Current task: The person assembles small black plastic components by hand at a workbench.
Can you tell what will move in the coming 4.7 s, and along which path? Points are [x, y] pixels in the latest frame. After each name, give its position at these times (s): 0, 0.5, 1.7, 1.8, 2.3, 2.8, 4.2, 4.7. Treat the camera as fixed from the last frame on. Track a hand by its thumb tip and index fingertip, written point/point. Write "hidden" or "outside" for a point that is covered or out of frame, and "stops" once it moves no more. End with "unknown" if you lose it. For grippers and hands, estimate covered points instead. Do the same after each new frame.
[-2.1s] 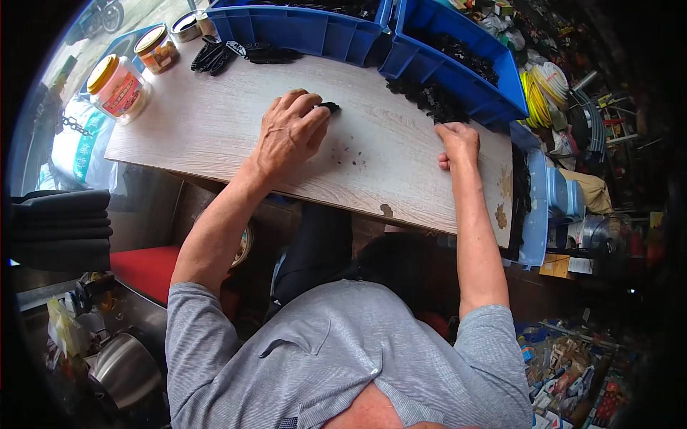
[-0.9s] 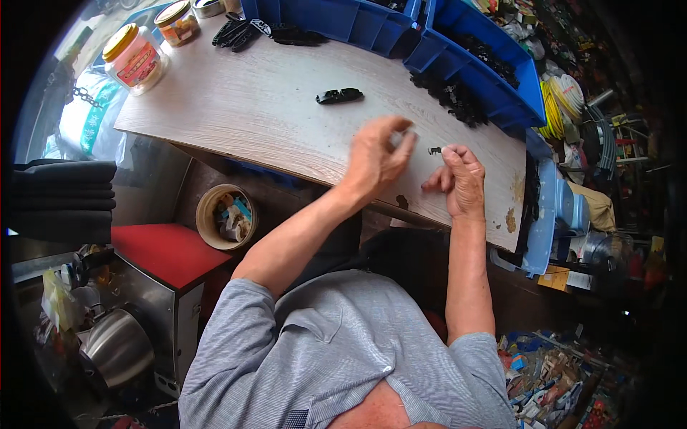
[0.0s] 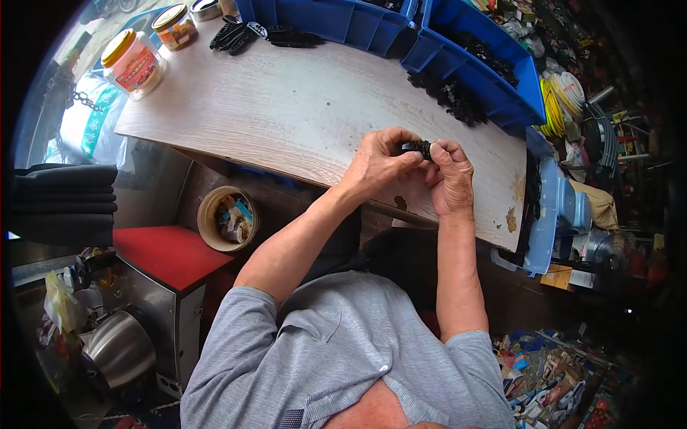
black oblong plastic housing: [294, 42] [294, 42] [335, 68] [333, 63] [335, 69] [332, 71] [338, 71] [388, 135]
small black plastic clip: hidden hidden hidden hidden hidden [463, 137] [435, 151] [436, 154]
left hand: [420, 155]/[420, 146] [414, 142]/[413, 147] [324, 76]/[331, 59] [329, 76]/[331, 61] [332, 75]/[331, 63] [400, 112]/[398, 103] [328, 78]/[325, 67] [382, 137]/[376, 125]
right hand: [434, 147]/[437, 143] [429, 147]/[429, 157] [476, 125]/[475, 136] [469, 118]/[470, 131] [467, 120]/[467, 129] [463, 147]/[463, 152] [446, 154]/[446, 152] [448, 157]/[448, 157]

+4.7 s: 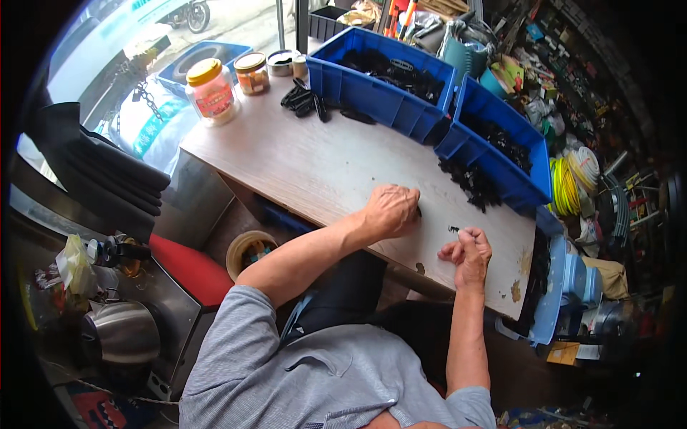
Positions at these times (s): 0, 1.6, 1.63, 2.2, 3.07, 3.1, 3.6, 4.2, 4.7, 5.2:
black oblong plastic housing: [416, 210] [440, 241] [440, 241] [509, 239] hidden hidden hidden hidden hidden hidden
black oblong plastic housing: [359, 116] [359, 116] [359, 116] [360, 117] [398, 177] stops
small black plastic clip: hidden hidden hidden hidden hidden hidden hidden [476, 200] [473, 210] [463, 213]
left hand: [411, 211]/[407, 201] [437, 231]/[436, 235] [437, 233]/[436, 237] [356, 124]/[359, 108] [385, 183]/[393, 170] [385, 183]/[393, 170] [385, 175]/[389, 161] [381, 175]/[384, 168] [398, 183]/[400, 176] [464, 218]/[467, 207]
right hand: [463, 232]/[463, 233] [450, 233]/[446, 244] [449, 234]/[446, 246] [519, 245]/[506, 259] [474, 199]/[479, 200] [473, 199]/[478, 199] [469, 196]/[471, 197] [468, 198]/[471, 198] [473, 201]/[475, 204] [467, 212]/[468, 213]

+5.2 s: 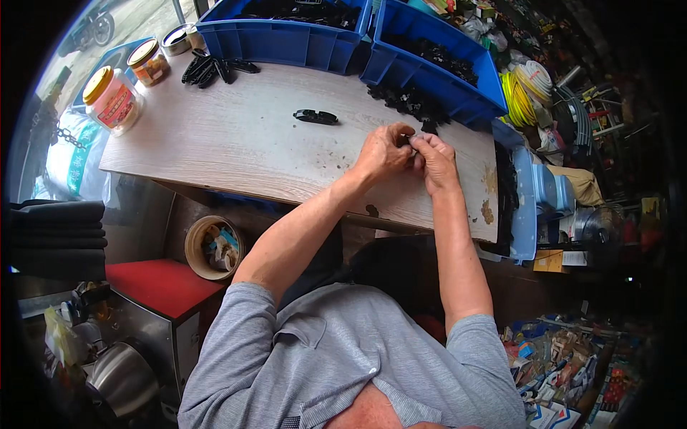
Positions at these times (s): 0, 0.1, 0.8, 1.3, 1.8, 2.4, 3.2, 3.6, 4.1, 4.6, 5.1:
black oblong plastic housing: [316, 117] [316, 117] [316, 117] [336, 124] [375, 160] [378, 160] [375, 158] [374, 152] [384, 153] [477, 157] hidden
bunch of black plastic housings: [208, 70] [208, 70] [208, 70] [208, 70] [208, 70] [208, 70] [211, 67] [216, 77] [247, 94] [239, 94] [239, 94]
black oblong plastic housing: hidden hidden hidden hidden hidden hidden hidden hidden [264, 111] [268, 117] [318, 127]
small black plastic clip: [409, 140] [410, 145] [400, 146] [393, 144] [391, 157] hidden hidden hidden hidden hidden hidden
left hand: [411, 145]/[412, 132] [409, 146]/[409, 133] [401, 152]/[396, 145] [325, 133]/[324, 119] [384, 164]/[385, 154] [377, 150]/[377, 154] [233, 61]/[204, 49] [235, 80]/[215, 70] [261, 122]/[259, 102] [265, 128]/[262, 112] [317, 134]/[314, 120]
right hand: [413, 138]/[415, 140] [411, 139]/[413, 142] [404, 146]/[403, 147] [404, 145]/[403, 145] [400, 154]/[402, 151] [391, 150]/[392, 163] [399, 152]/[406, 171] [400, 151]/[408, 172] [406, 151]/[412, 172] [484, 158]/[472, 169] [421, 143]/[426, 154]

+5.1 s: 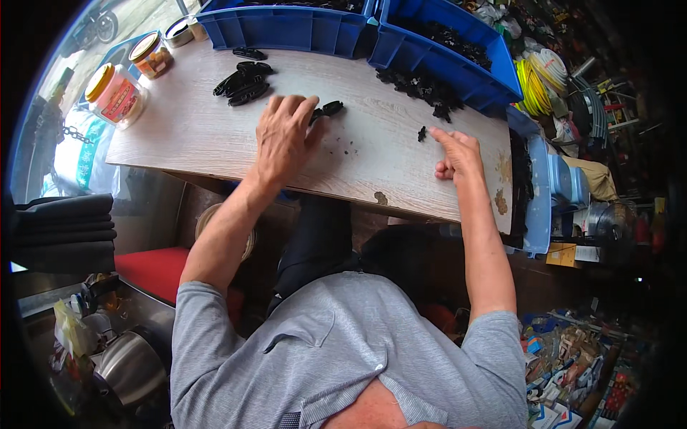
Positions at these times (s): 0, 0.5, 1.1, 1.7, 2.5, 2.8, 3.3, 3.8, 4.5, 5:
black oblong plastic housing: [324, 112] [321, 113] [321, 113] [325, 117] [394, 152] [392, 149] [399, 153] [478, 139] hidden hidden
black oblong plastic housing: [249, 94] [249, 94] [249, 94] [249, 94] [249, 94] [249, 94] [249, 94] [247, 95] [325, 113] [323, 114]
small black plastic clip: [422, 134] [417, 133] [411, 144] [412, 146] [409, 149] [405, 147] hidden hidden hidden hidden
small black plastic clip: hidden hidden hidden hidden hidden hidden hidden hidden [443, 113] [449, 133]
left hand: [324, 119]/[320, 105] [402, 132]/[406, 135] [408, 141]/[407, 143] [343, 127]/[327, 115] [403, 158]/[402, 148] [404, 153]/[403, 146] [396, 143]/[396, 149] [256, 105]/[248, 87] [321, 120]/[317, 108] [353, 133]/[355, 122]
right hand: [433, 129]/[438, 140] [420, 136]/[418, 143] [417, 145]/[417, 138] [424, 143]/[421, 145] [418, 146]/[419, 142] [416, 147]/[415, 142] [408, 145]/[408, 158] [487, 143]/[476, 153] [446, 119]/[450, 121] [457, 134]/[453, 140]

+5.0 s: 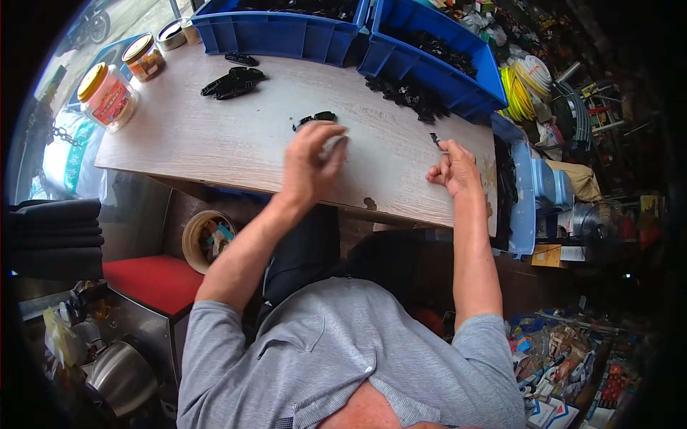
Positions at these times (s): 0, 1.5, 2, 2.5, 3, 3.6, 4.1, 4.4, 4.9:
black oblong plastic housing: [315, 120] [377, 155] [392, 161] [393, 164] [484, 147] hidden hidden hidden hidden
black oblong plastic housing: [235, 91] [235, 91] [235, 91] [235, 91] [237, 85] [294, 95] [314, 104] [308, 111] [308, 111]
small black plastic clip: [436, 139] [398, 152] hidden hidden hidden hidden hidden hidden hidden
small black plastic clip: hidden hidden hidden hidden hidden hidden hidden [423, 136] [409, 144]
left hand: [343, 140]/[346, 128] [380, 160]/[381, 148] [392, 153]/[390, 155] [388, 155]/[388, 159] [245, 103]/[245, 82] [290, 102]/[299, 86] [321, 104]/[318, 87] [361, 128]/[362, 114] [403, 138]/[402, 127]
right hand: [444, 140]/[440, 146] [412, 152]/[409, 149] [404, 154]/[405, 150] [404, 153]/[403, 169] [485, 150]/[476, 158] [430, 113]/[431, 127] [437, 123]/[437, 129] [429, 138]/[430, 143] [416, 144]/[416, 150]

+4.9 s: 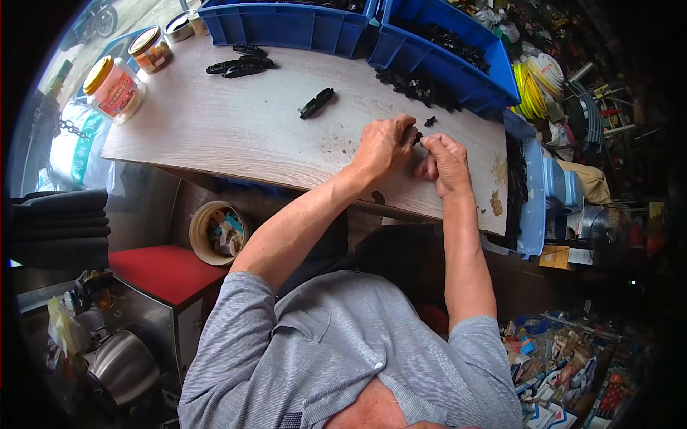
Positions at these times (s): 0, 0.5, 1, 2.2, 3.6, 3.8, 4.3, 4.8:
black oblong plastic housing: [317, 103] [317, 103] [317, 103] [317, 103] [389, 147] [388, 147] [394, 144] [405, 145]
small black plastic clip: [418, 138] [416, 140] [412, 138] [414, 131] [405, 146] [403, 146] hidden hidden
small black plastic clip: hidden [414, 132] [408, 136] [403, 133] [396, 132] stops
left hand: [412, 132]/[411, 121] [404, 133]/[408, 121] [412, 127]/[409, 130] [402, 126]/[402, 125] [396, 156]/[396, 146] [398, 155]/[400, 145] [391, 138]/[390, 144] [357, 85]/[349, 70]
right hand: [425, 138]/[425, 145] [424, 138]/[424, 144] [419, 140]/[419, 145] [423, 139]/[423, 131] [414, 145]/[416, 138] [411, 146]/[413, 139] [406, 139]/[403, 143] [426, 140]/[425, 161]

